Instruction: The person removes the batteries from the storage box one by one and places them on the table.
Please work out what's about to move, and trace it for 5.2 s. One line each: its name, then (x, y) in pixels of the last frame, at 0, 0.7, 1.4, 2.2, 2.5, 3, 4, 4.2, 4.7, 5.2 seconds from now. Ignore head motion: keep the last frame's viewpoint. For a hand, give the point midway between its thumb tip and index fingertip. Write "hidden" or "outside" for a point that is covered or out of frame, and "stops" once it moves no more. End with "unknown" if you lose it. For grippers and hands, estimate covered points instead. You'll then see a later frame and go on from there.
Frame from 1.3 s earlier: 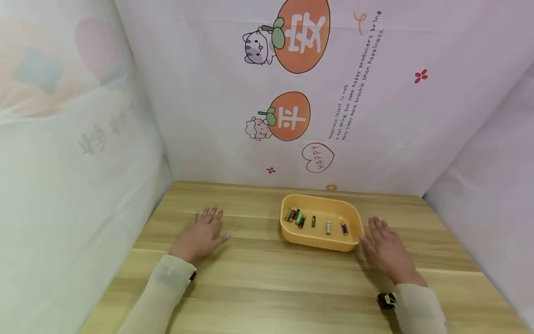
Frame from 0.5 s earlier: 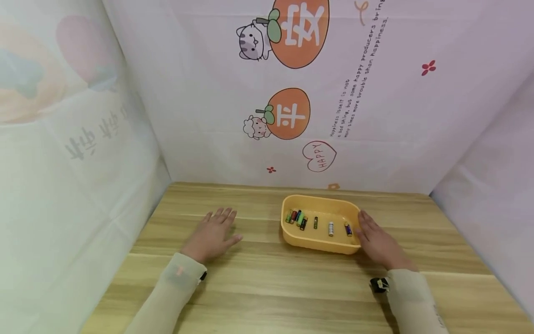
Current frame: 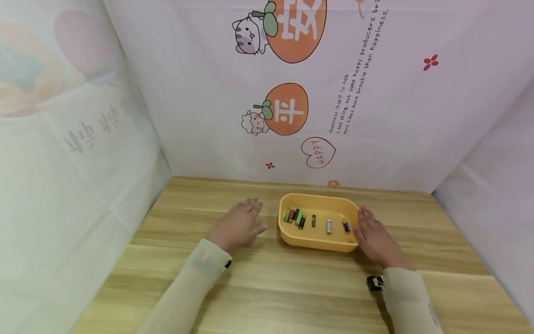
green and gold battery: (287, 215) hidden hidden hidden hidden hidden (307, 219) (309, 219) (311, 217) (309, 210)
left hand: (269, 215) (303, 223) (305, 223) (303, 216) (304, 217) (306, 219) (314, 218) (317, 215) (319, 211) (318, 205)

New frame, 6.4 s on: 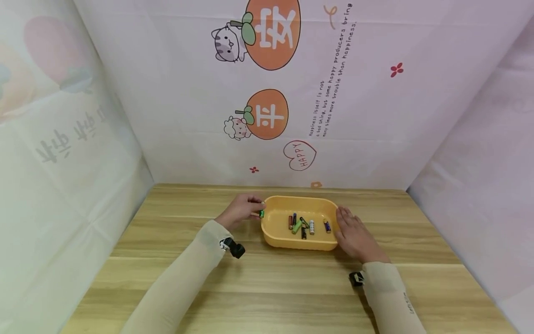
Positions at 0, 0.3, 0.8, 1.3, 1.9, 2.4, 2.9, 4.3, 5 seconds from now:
green and gold battery: (262, 212) (259, 213) (247, 221) (242, 225) (232, 227) (230, 227) (235, 229) stops
left hand: (271, 204) (266, 206) (255, 213) (250, 218) (240, 220) (239, 221) (243, 222) stops

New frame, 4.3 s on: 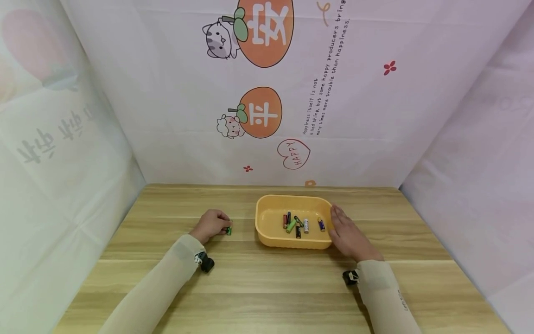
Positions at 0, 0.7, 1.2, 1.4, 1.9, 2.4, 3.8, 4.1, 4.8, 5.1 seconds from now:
left hand: (236, 222) (236, 222) (236, 222) (238, 222) (237, 223) (238, 223) (253, 207) (259, 206) (271, 205) (274, 206)

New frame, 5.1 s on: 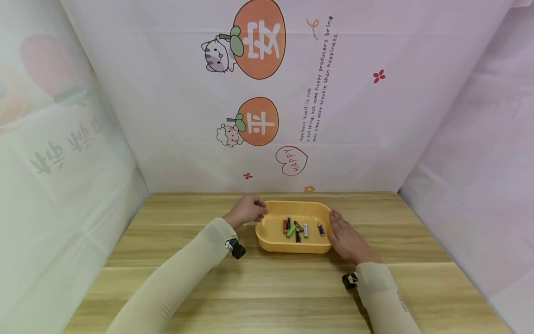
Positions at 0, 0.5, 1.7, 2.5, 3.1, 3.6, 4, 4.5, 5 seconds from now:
left hand: (272, 210) (278, 212) (288, 216) (292, 220) (286, 224) (286, 228) (284, 228) (286, 229) (287, 224)

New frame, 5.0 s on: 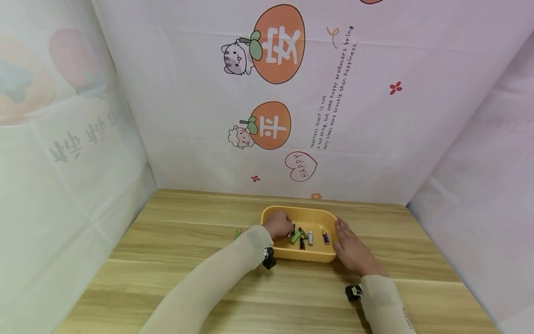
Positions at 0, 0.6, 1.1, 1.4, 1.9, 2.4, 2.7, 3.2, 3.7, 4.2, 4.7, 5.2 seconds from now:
red battery: (290, 233) (290, 231) (291, 230) (290, 229) (285, 229) (282, 227) (279, 228) (275, 224) (272, 224) (263, 224) (256, 225) (250, 227)
left hand: (294, 229) (298, 229) (299, 227) (298, 225) (294, 223) (291, 222) (288, 222) (283, 219) (280, 219) (272, 218) (264, 219) (258, 222)

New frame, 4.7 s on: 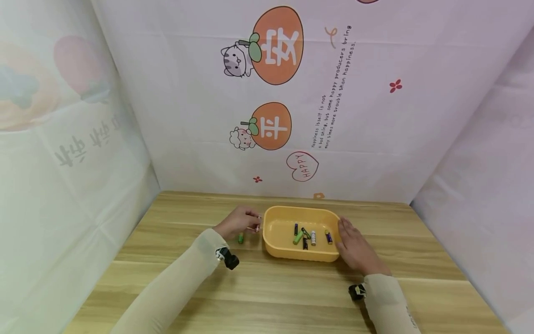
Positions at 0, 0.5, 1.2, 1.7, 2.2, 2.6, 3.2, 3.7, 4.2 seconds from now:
red battery: (258, 225) (252, 227) (242, 230) (237, 233) stops
left hand: (266, 219) (260, 222) (249, 223) (245, 228) (245, 230) (244, 231) (243, 231) (241, 227) (247, 219)

